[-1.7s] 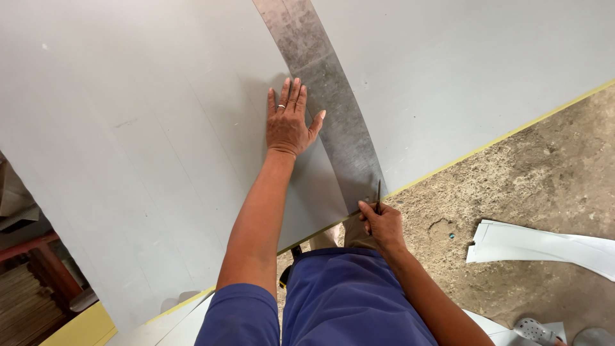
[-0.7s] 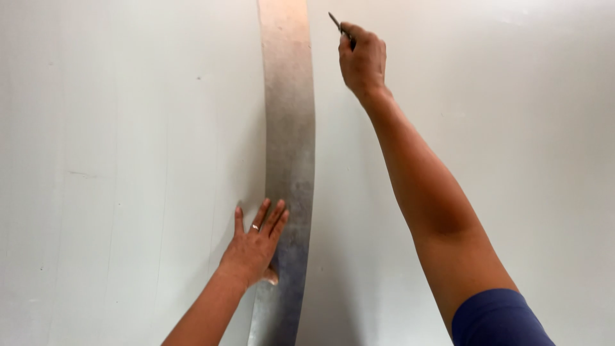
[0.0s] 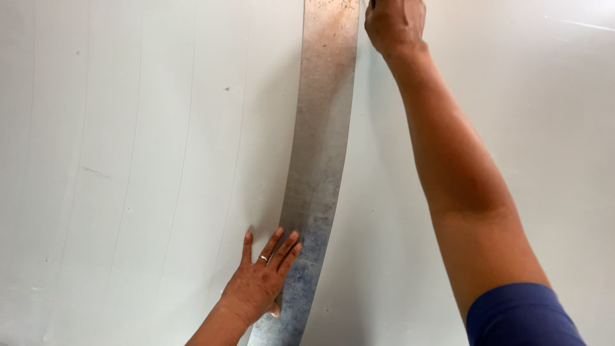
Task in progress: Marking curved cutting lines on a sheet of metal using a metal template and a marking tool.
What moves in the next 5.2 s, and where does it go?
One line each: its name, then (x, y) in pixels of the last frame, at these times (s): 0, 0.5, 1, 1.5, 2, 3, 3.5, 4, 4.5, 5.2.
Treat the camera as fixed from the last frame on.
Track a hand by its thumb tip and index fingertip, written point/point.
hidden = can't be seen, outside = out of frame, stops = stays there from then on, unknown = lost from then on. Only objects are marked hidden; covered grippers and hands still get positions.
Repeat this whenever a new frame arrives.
curved metal template strip: (317, 163) (313, 180) (307, 223) (308, 233) (295, 265) (297, 250) (361, 273) (353, 279) (350, 276) (351, 269)
thin dark pointed scriber: (373, 4) (342, 174) (315, 319) outside outside (354, 323) outside outside outside outside
left hand: (276, 318)/(298, 245) (275, 312)/(297, 239) (275, 316)/(301, 238) (287, 279)/(307, 265) outside/(294, 288) outside/(291, 293) outside/(358, 302) (322, 327)/(336, 271) (320, 320)/(332, 269) (320, 316)/(331, 267)
right hand: (380, 0)/outside (376, 108)/(366, 111) (314, 345)/(317, 327) outside outside outside/(354, 329) outside outside outside outside

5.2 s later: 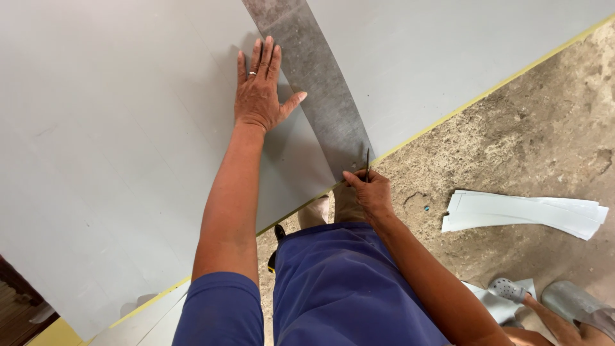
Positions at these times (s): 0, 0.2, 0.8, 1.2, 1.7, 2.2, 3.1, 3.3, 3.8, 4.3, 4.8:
curved metal template strip: (290, 31) (283, 22) (284, 18) (284, 19) (283, 21) (280, 15) outside outside outside outside (274, 9)
thin dark pointed scriber: (367, 166) (367, 168) (368, 167) (369, 166) (369, 167) (366, 168) outside outside outside outside (346, 75)
left hand: (305, 96)/(275, 46) (304, 96)/(275, 47) (306, 97)/(279, 49) (307, 96)/(277, 50) (306, 96)/(276, 51) (311, 95)/(277, 45) (309, 96)/(279, 35) (313, 98)/(286, 41) (314, 100)/(287, 46) (312, 91)/(283, 29) (311, 106)/(278, 30)
right hand: (345, 174)/(349, 178) (345, 174)/(349, 179) (346, 175)/(351, 180) (347, 174)/(351, 179) (347, 175)/(351, 180) (349, 179)/(352, 185) outside outside outside unknown

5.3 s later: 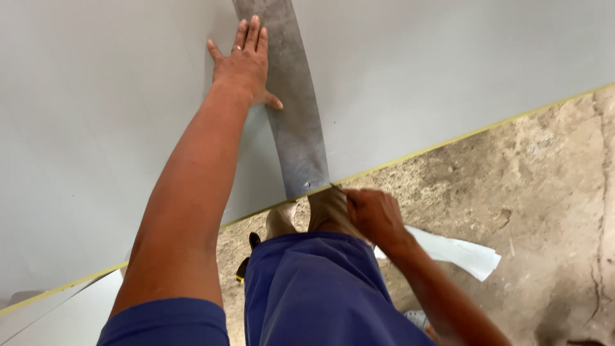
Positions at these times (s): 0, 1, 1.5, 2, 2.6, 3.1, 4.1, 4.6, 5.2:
curved metal template strip: (274, 24) outside outside (331, 26) (330, 32) (333, 33) outside (317, 3) (316, 9)
thin dark pointed scriber: (342, 191) outside (414, 154) (371, 175) (368, 175) (366, 175) stops
left hand: (278, 118)/(262, 29) (276, 118)/(259, 35) (331, 93)/(322, 10) (330, 97)/(315, 24) (329, 101)/(313, 30) (323, 64)/outside (321, 67)/(297, 6) stops
right hand: (348, 199)/(342, 192) outside (405, 161)/(398, 163) (357, 179)/(351, 187) (349, 176)/(348, 187) (345, 179)/(349, 190) (341, 180)/(342, 192) stops

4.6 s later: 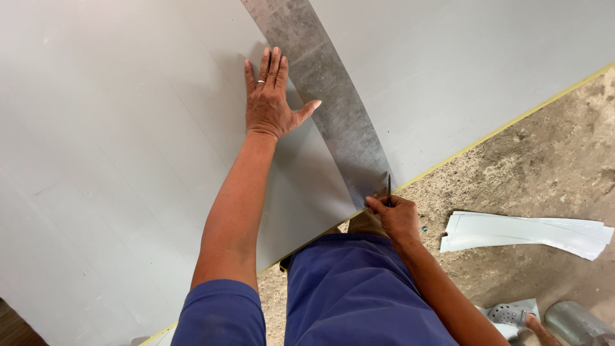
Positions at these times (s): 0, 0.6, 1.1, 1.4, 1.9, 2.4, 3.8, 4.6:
curved metal template strip: (300, 43) (301, 49) (301, 51) (302, 51) (305, 50) outside outside outside
thin dark pointed scriber: (389, 191) (388, 191) (388, 191) (389, 191) (390, 192) (433, 73) outside (355, 44)
left hand: (318, 103)/(281, 56) (318, 103)/(279, 56) (319, 103)/(280, 56) (320, 104)/(280, 57) (322, 104)/(282, 57) (322, 105)/(290, 34) (367, 147)/(345, 63) (337, 112)/(295, 25)
right hand: (367, 200)/(372, 210) (367, 200)/(370, 209) (368, 199)/(371, 208) (369, 199)/(371, 209) (373, 199)/(375, 212) (431, 88)/(421, 78) outside (374, 53)/(365, 50)

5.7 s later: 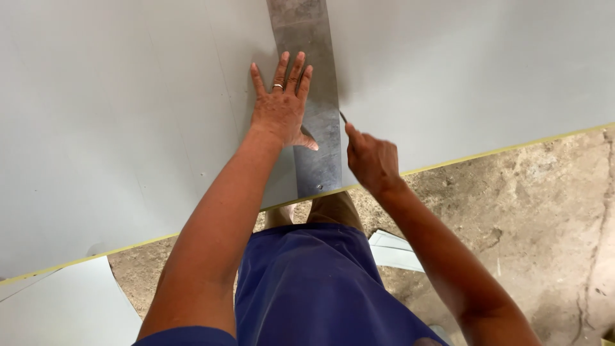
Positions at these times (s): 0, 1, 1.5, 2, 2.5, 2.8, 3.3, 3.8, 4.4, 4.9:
curved metal template strip: (304, 37) (300, 35) (297, 31) (303, 31) (305, 45) (316, 42) (362, 44) (363, 44) (357, 31) (353, 20)
thin dark pointed scriber: (346, 121) (349, 192) (348, 100) (349, 117) (347, 197) (382, 203) (378, 181) stops
left hand: (313, 155)/(308, 67) (313, 151)/(304, 63) (311, 156)/(303, 66) (314, 154)/(311, 69) (313, 155)/(307, 67) (328, 150)/(321, 63) (355, 112)/(349, 40) (354, 108)/(345, 43) (355, 108)/(346, 44) (355, 110)/(349, 48)
right hand: (351, 139)/(346, 125) (353, 205)/(354, 189) (352, 110)/(349, 101) (357, 128)/(355, 130) (356, 217)/(359, 206) (376, 211)/(377, 207) (364, 183)/(360, 192) (356, 181)/(354, 192) (353, 179)/(355, 187) (351, 182)/(354, 190)

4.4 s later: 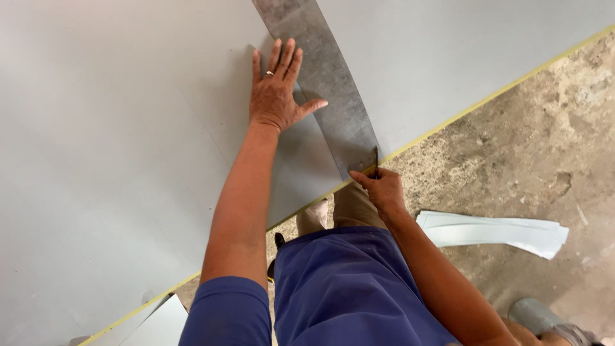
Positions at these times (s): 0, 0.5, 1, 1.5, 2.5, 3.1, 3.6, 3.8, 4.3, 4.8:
curved metal template strip: (303, 34) (295, 25) (296, 27) (303, 35) (299, 32) (297, 29) outside (271, 0) (285, 6) (288, 9)
thin dark pointed scriber: (377, 164) (377, 166) (377, 167) (377, 167) (376, 168) (376, 169) (416, 57) outside outside hidden
left hand: (327, 105)/(297, 49) (326, 107)/(300, 52) (325, 107)/(297, 52) (326, 106)/(297, 51) (327, 109)/(297, 53) (327, 108)/(298, 53) (323, 110)/(293, 31) (326, 125)/(289, 49) (301, 172)/(293, 100) (322, 149)/(307, 87)
right hand: (352, 173)/(358, 180) (351, 176)/(359, 183) (352, 176)/(359, 182) (352, 177)/(357, 181) (352, 178)/(359, 185) (352, 178)/(360, 185) (416, 71)/(407, 67) outside outside outside

